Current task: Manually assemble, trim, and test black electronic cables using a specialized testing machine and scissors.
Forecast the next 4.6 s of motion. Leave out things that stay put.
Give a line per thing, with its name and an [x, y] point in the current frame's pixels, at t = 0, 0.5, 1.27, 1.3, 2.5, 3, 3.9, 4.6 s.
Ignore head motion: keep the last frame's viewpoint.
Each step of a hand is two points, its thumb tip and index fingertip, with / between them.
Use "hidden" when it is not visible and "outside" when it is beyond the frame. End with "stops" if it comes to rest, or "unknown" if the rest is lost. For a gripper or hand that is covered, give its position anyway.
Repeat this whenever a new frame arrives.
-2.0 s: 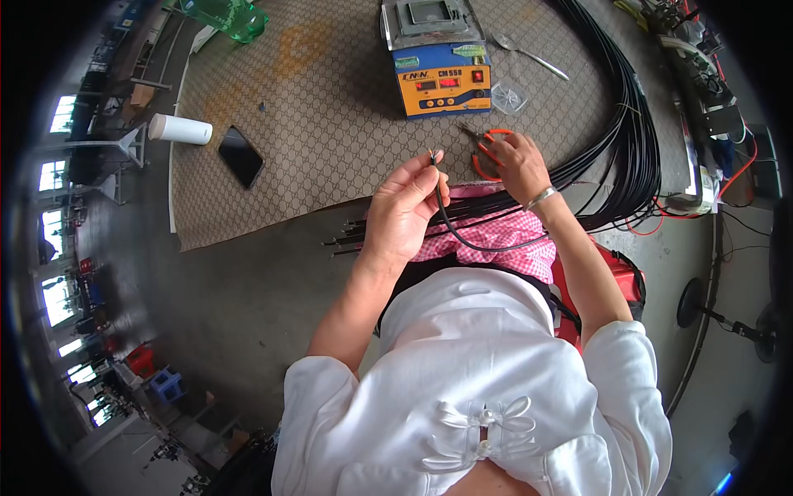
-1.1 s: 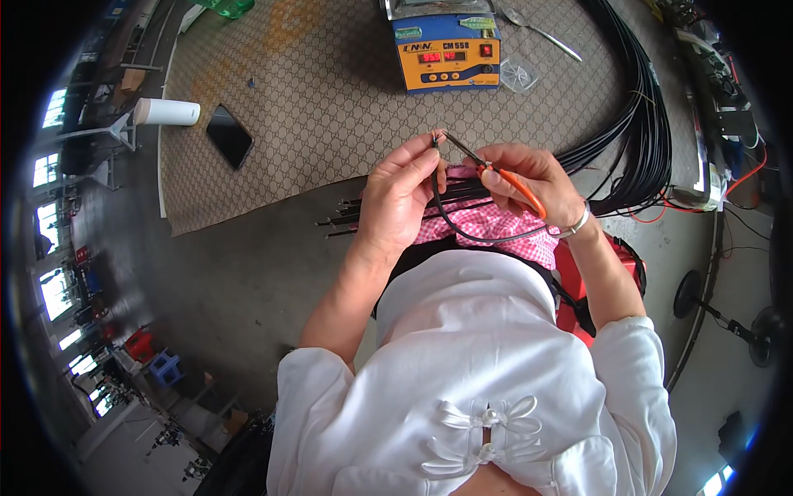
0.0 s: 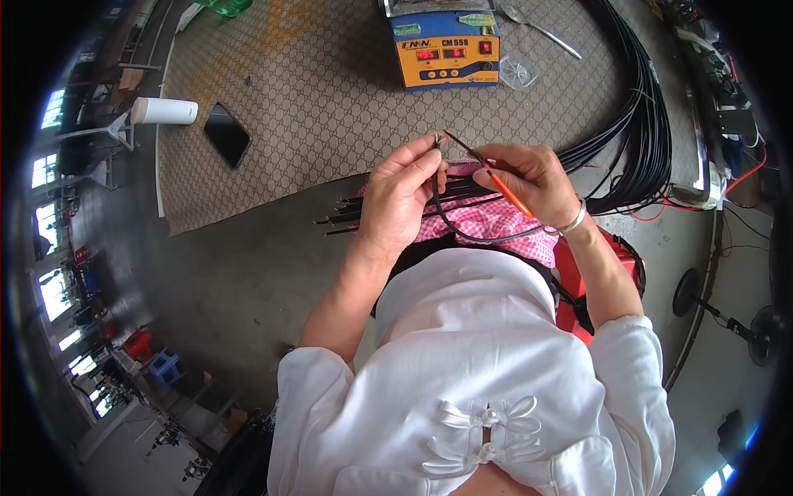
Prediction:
orange-handled scissors: [497, 179] [523, 167] [493, 178] [493, 176] [477, 130] [487, 119] stops
left hand: [430, 152]/[443, 133] [429, 151]/[447, 135] [440, 155]/[449, 139] [440, 154]/[449, 138] [437, 156]/[446, 142] [449, 152]/[455, 137] [488, 194]/[486, 179] [475, 231]/[470, 221]
right hand: [482, 175]/[477, 153] [509, 169]/[483, 158] [466, 166]/[467, 183] [465, 166]/[466, 183] [483, 129]/[474, 110] [476, 197]/[472, 186] [559, 168]/[553, 176] [517, 205]/[519, 192]

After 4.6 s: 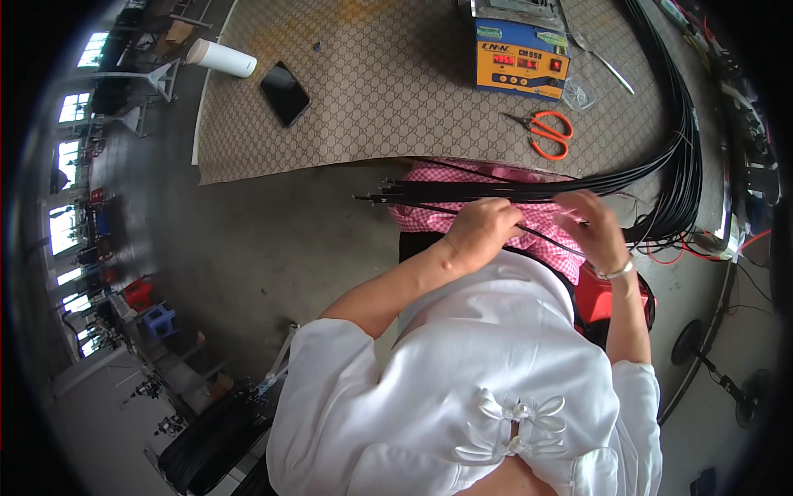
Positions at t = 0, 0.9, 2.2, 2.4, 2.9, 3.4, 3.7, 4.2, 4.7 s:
black cable: [535, 233] [538, 231] [579, 291] [529, 219] [517, 223] [529, 223] [528, 218] [525, 230] [516, 205]
left hand: [517, 233]/[516, 222] [440, 228]/[445, 220] [470, 229]/[469, 226] [474, 201]/[477, 196] [497, 208]/[505, 198] [494, 184]/[504, 182] [501, 193]/[505, 189] [496, 190]/[507, 195] [497, 190]/[501, 185]
right hand: [560, 216]/[564, 205] [581, 249]/[583, 241] [513, 256]/[524, 251] [531, 237]/[535, 236] [531, 232]/[526, 232] [543, 218]/[536, 227] [544, 217]/[536, 223] [531, 218]/[520, 223] [523, 217]/[525, 218]

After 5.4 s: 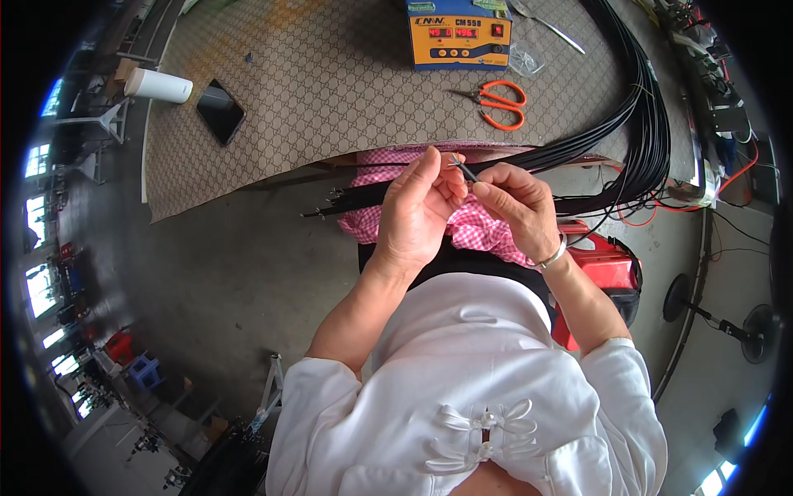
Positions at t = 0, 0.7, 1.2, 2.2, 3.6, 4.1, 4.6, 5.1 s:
black cable: [471, 176] [469, 181] [471, 182] [476, 170] [624, 194] [625, 176] [604, 88] [585, 83]
right hand: [483, 189]/[480, 187] [480, 192]/[478, 192] [483, 193]/[478, 193] [487, 183]/[484, 179] [563, 63]/[557, 63] [563, 47]/[562, 48] outside outside

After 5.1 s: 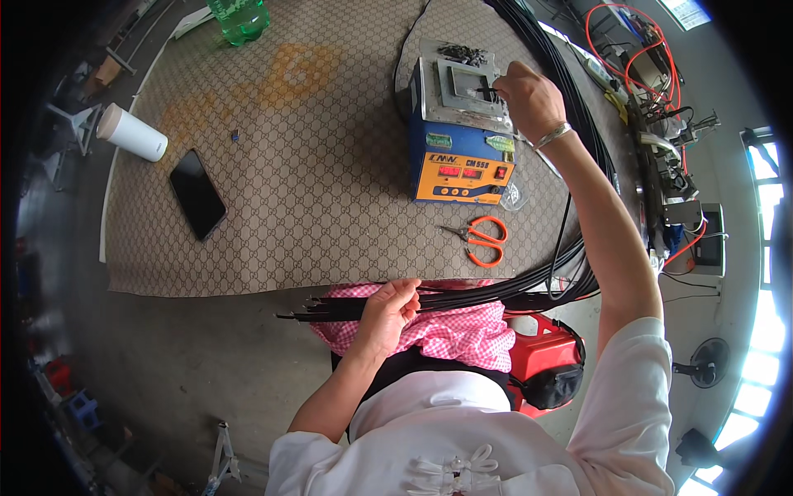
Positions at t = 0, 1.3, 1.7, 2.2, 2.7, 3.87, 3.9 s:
black cable: [564, 221] [586, 253] [592, 257] [592, 256] [588, 255] [491, 283] [492, 286]
right hand: [508, 86]/[501, 88] [506, 77]/[511, 81] [491, 77]/[507, 82] [486, 78]/[503, 83] [490, 81]/[503, 83] [493, 208]/[488, 202] [493, 212]/[487, 206]

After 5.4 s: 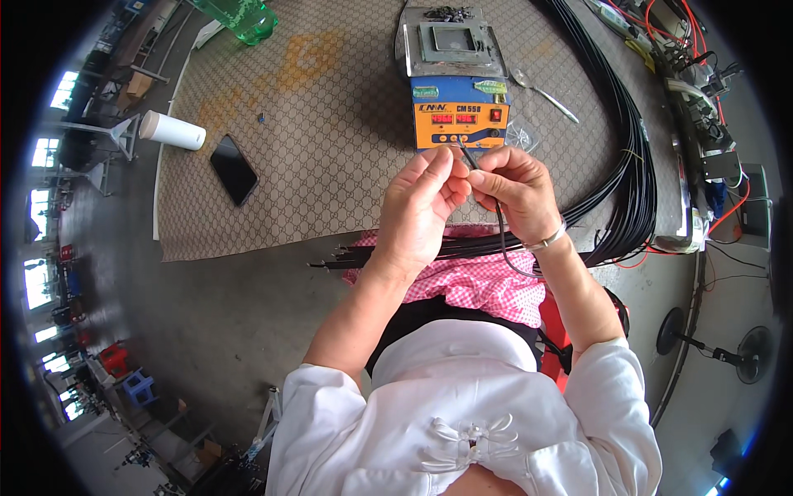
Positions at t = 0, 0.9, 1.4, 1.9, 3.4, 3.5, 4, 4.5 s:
black cable: [502, 236] [509, 248] [513, 243] [553, 180] [494, 189] [492, 195] [499, 218] [534, 177]
left hand: [435, 151]/[457, 151] [429, 139]/[452, 151] [431, 136]/[450, 144] [429, 167]/[439, 165] [431, 123]/[442, 115] [430, 122]/[443, 114] [434, 130]/[452, 126] [430, 145]/[440, 139]
right hand: [477, 174]/[484, 168] [490, 167]/[481, 172] [489, 157]/[475, 162] [486, 50]/[488, 54] [484, 102]/[475, 99] [483, 112]/[475, 108] [484, 145]/[482, 134] [491, 73]/[494, 68]

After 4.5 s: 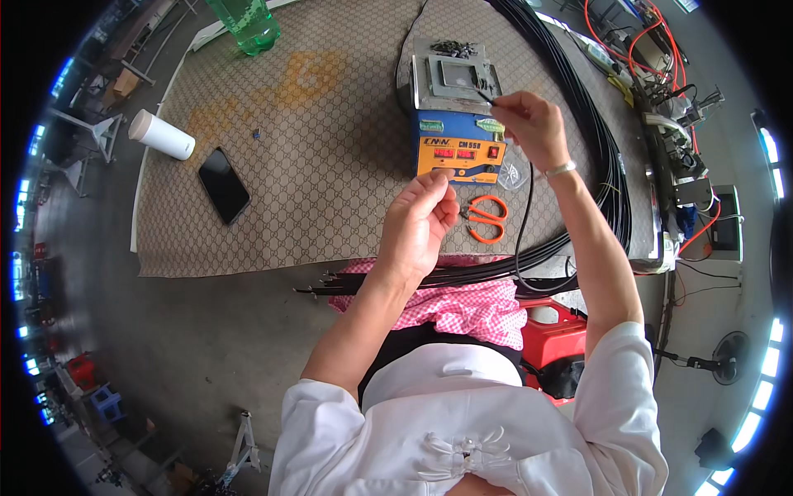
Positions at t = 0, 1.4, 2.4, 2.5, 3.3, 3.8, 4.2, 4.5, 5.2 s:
black cable: hidden hidden hidden hidden [486, 306] [471, 285] [448, 282] [467, 271] [486, 310]
left hand: [438, 178]/[446, 173] [429, 190]/[435, 184] [476, 275]/[477, 270] [477, 277]/[477, 271] [449, 298]/[450, 288] [411, 291]/[411, 280] [438, 287]/[425, 286] [430, 267]/[423, 266] [464, 283]/[469, 279]
right hand: [494, 111]/[496, 106] [501, 97]/[499, 94] [544, 250]/[537, 262] [543, 251]/[536, 262] [527, 288]/[536, 264] [521, 291]/[516, 287] [467, 291]/[472, 285] [475, 281]/[474, 278] [489, 298]/[478, 301]

